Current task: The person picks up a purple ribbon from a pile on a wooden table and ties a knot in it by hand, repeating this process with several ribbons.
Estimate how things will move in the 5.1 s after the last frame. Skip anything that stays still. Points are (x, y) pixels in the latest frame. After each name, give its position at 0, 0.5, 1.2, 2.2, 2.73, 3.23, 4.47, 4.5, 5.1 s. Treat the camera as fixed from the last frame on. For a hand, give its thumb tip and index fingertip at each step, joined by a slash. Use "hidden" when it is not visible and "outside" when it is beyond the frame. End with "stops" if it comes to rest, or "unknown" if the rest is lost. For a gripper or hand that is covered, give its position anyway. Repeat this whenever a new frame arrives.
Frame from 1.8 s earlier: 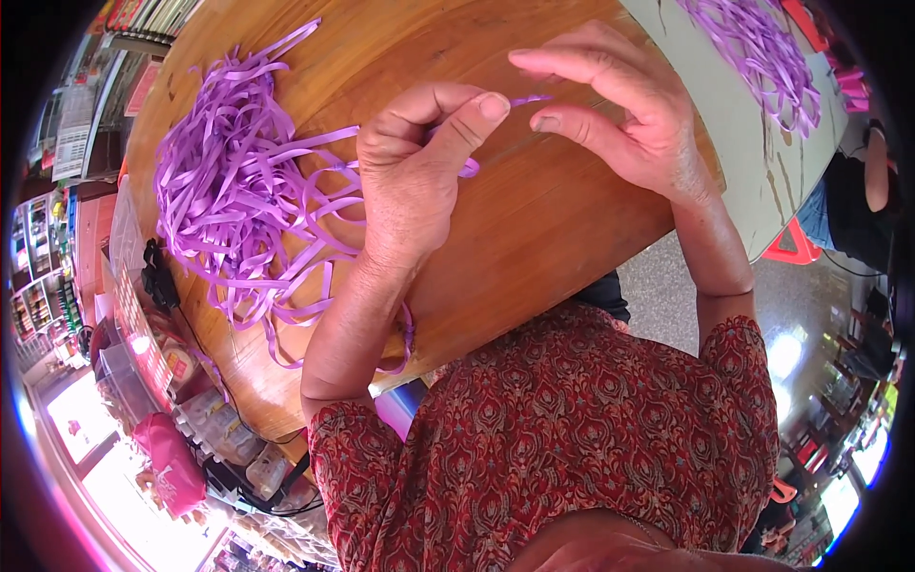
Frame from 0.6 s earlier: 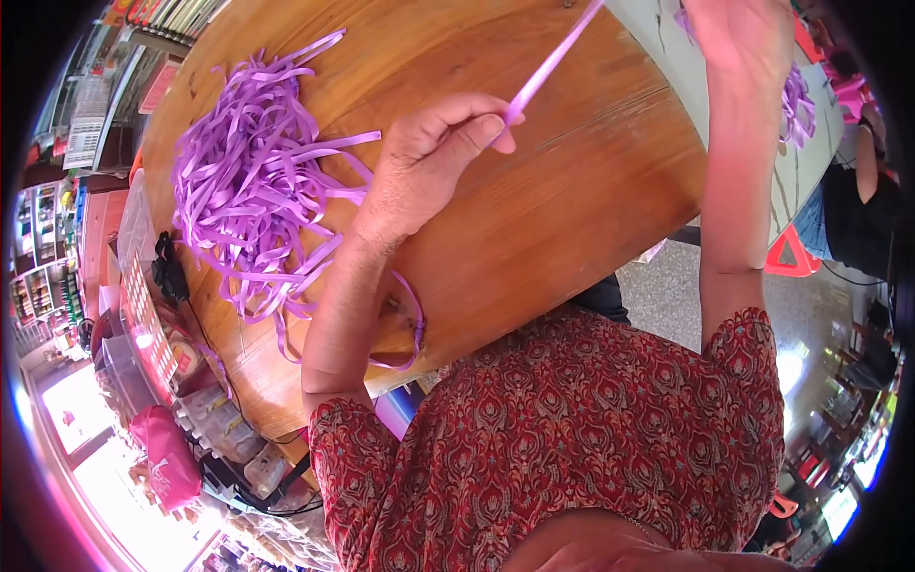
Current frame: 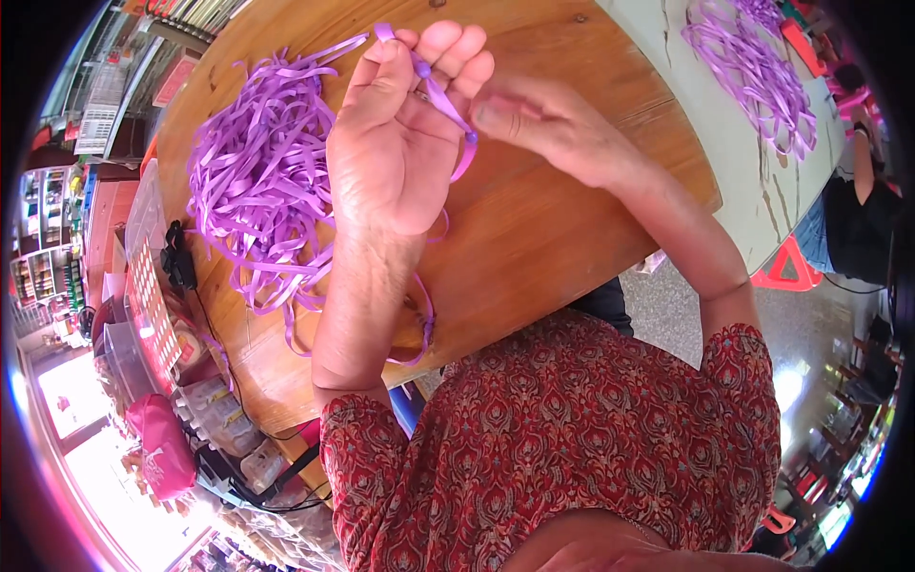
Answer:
purple ribbon with plastic clasp: (455, 114) (469, 90) (468, 127) (450, 115) (443, 105) (441, 107) (427, 110) (426, 109) (435, 109)
left hand: (380, 54)/(409, 33) (273, 78)/(285, 59) (320, 110)/(305, 92) (552, 141)/(554, 129) (529, 131)/(530, 125) (531, 132)/(531, 128) (532, 125)/(526, 111) (532, 124)/(525, 113) (520, 122)/(526, 119)
right hand: (479, 110)/(458, 99) (531, 104)/(511, 98) (591, 126)/(576, 128) (596, 115)/(577, 97) (598, 143)/(589, 99) (579, 147)/(573, 127) (552, 121)/(535, 100) (549, 121)/(534, 100) (541, 134)/(526, 104)

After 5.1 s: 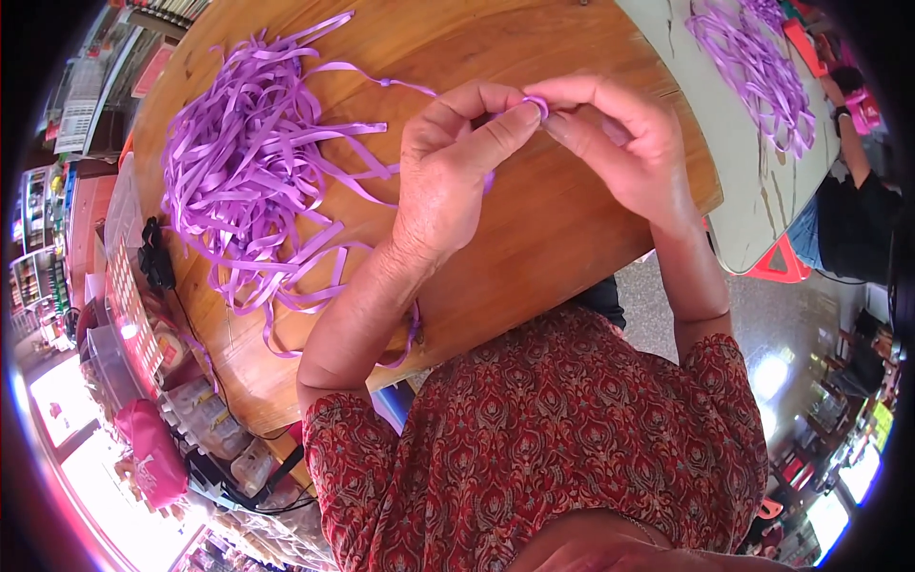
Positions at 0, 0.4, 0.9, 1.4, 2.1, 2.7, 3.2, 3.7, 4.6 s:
purple ribbon with plastic clasp: (427, 92) (445, 75) (455, 74) (425, 81) (431, 84) (430, 80) (433, 80) (447, 85) (451, 85)
left hand: (524, 108)/(529, 106) (492, 112)/(498, 100) (496, 109)/(500, 104) (511, 104)/(502, 102) (523, 116)/(515, 98) (521, 118)/(514, 96) (509, 114)/(504, 94) (523, 128)/(521, 105) (515, 113)/(520, 104)
right hand: (546, 122)/(531, 89) (539, 144)/(524, 103) (534, 136)/(510, 98) (537, 107)/(537, 84) (549, 94)/(531, 101) (544, 95)/(527, 90) (544, 118)/(536, 93) (555, 121)/(554, 110) (549, 121)/(551, 101)

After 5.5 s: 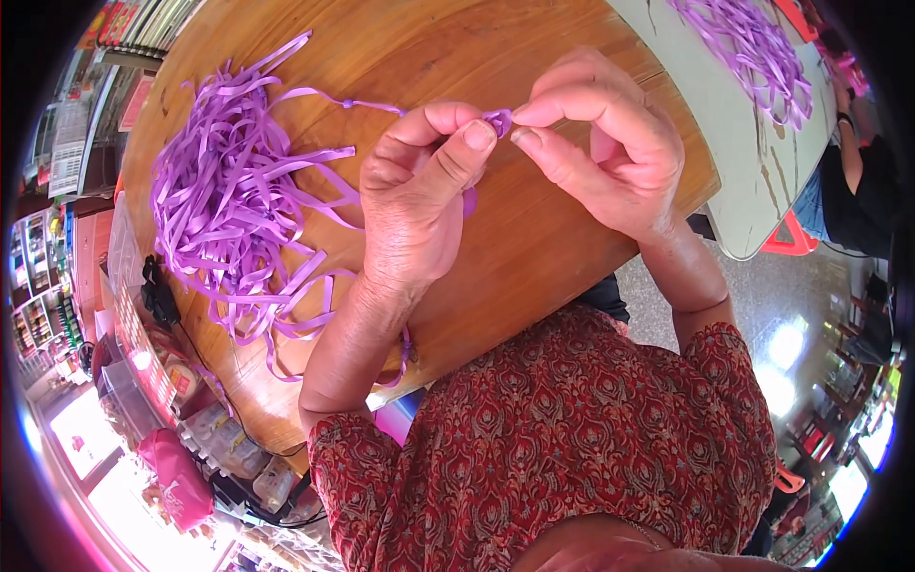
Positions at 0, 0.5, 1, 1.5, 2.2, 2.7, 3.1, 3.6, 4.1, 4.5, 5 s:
purple ribbon with plastic clasp: (397, 110) (402, 109) (409, 111) (406, 112) (406, 113) (402, 113) (399, 117) (410, 115) (382, 89) (390, 92) (419, 83)
left hand: (479, 131)/(477, 114) (490, 143)/(483, 124) (508, 153)/(502, 126) (496, 137)/(494, 115) unknown
right hand: (520, 134)/(525, 116) (519, 139)/(515, 119) (534, 131)/(536, 116) (543, 114)/(539, 97) (537, 121)/(524, 101) (534, 146)/(524, 113) (579, 116)/(580, 99) (515, 86)/(500, 44) (397, 105)/(401, 88) (447, 90)/(448, 79) (716, 55)/(723, 52)

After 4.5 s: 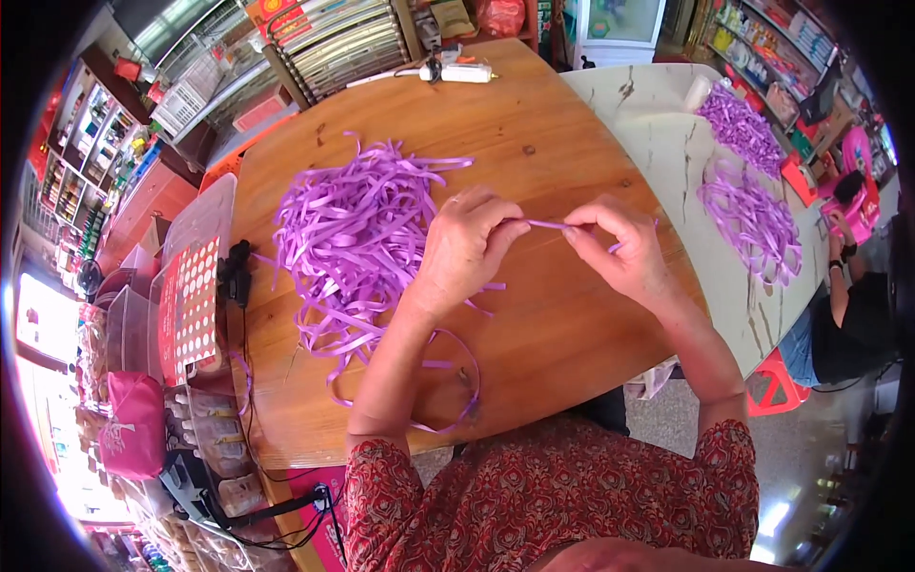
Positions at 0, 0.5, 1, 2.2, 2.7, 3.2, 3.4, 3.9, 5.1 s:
purple ribbon with plastic clasp: (546, 225) (559, 226) (568, 239) (548, 302) (565, 333) (565, 346) (560, 349) (519, 343) (555, 328)
left hand: (518, 228)/(513, 216) (396, 240)/(388, 234) (320, 260)/(317, 254) (462, 252)/(485, 236) (513, 293)/(532, 286) (530, 317)/(543, 323) (534, 323)/(540, 336) (530, 318)/(537, 320) (531, 314)/(534, 304)
right hand: (574, 234)/(578, 228) (713, 233)/(717, 231) (758, 247)/(760, 241) (648, 247)/(649, 216) (582, 280)/(585, 254) (544, 324)/(534, 291) (536, 332)/(528, 304) (542, 316)/(539, 302) (547, 320)/(546, 299)

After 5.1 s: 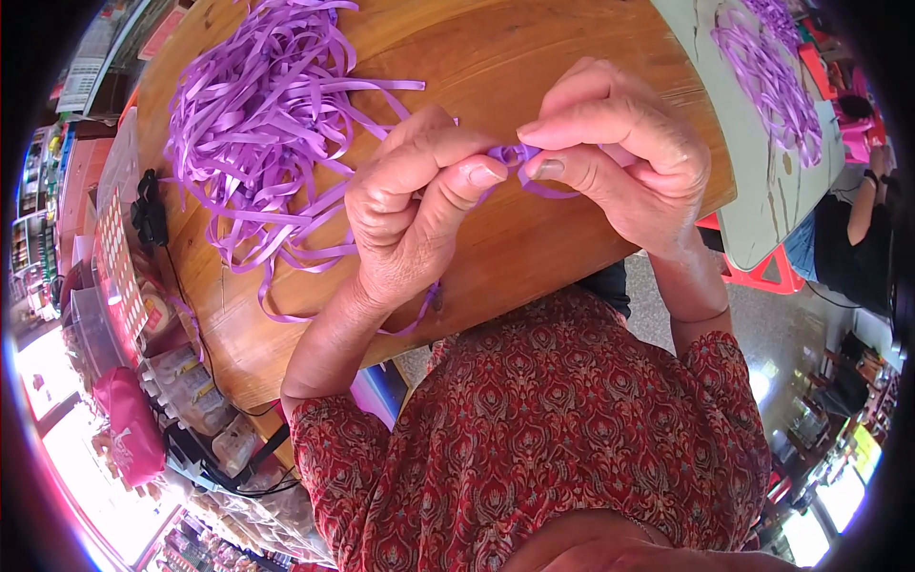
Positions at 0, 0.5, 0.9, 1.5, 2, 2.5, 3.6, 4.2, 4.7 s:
purple ribbon with plastic clasp: (546, 192) (551, 200) (524, 147) (518, 157) (514, 162) (554, 220) (555, 210) (529, 185) (527, 185)
left hand: (500, 168)/(503, 150) (522, 188)/(519, 162) (536, 218)/(522, 182) (529, 256)/(537, 220) (535, 239)/(538, 216) (529, 204)/(522, 164) (530, 211)/(522, 169) (533, 213)/(520, 171) (530, 218)/(515, 175)
right hand: (530, 176)/(527, 140) (538, 180)/(534, 145) (548, 205)/(553, 163) (573, 259)/(577, 210) (567, 250)/(575, 223) (547, 207)/(523, 146) (543, 188)/(529, 160) (542, 198)/(533, 169) (536, 197)/(532, 169)

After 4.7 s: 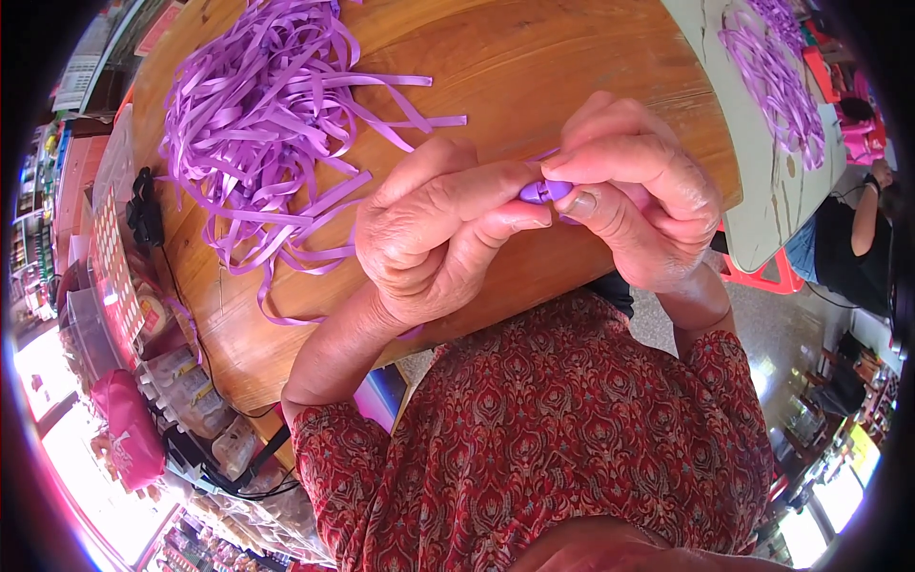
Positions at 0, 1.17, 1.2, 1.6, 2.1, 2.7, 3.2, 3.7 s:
purple ribbon with plastic clasp: (548, 190) (553, 196) (553, 196) (552, 191) (550, 187) (538, 163) (560, 166) (556, 167)
left hand: (548, 224)/(535, 180) (550, 223)/(538, 185) (550, 223)/(538, 183) (548, 224)/(538, 182) (547, 213)/(536, 176) (544, 227)/(546, 184) (551, 226)/(557, 194) (544, 228)/(548, 191)
right hand: (555, 203)/(554, 174) (551, 207)/(555, 180) (551, 206)/(555, 179) (555, 201)/(554, 172) (559, 197)/(554, 174) (569, 214)/(570, 182) (578, 213)/(577, 187) (576, 215)/(574, 190)

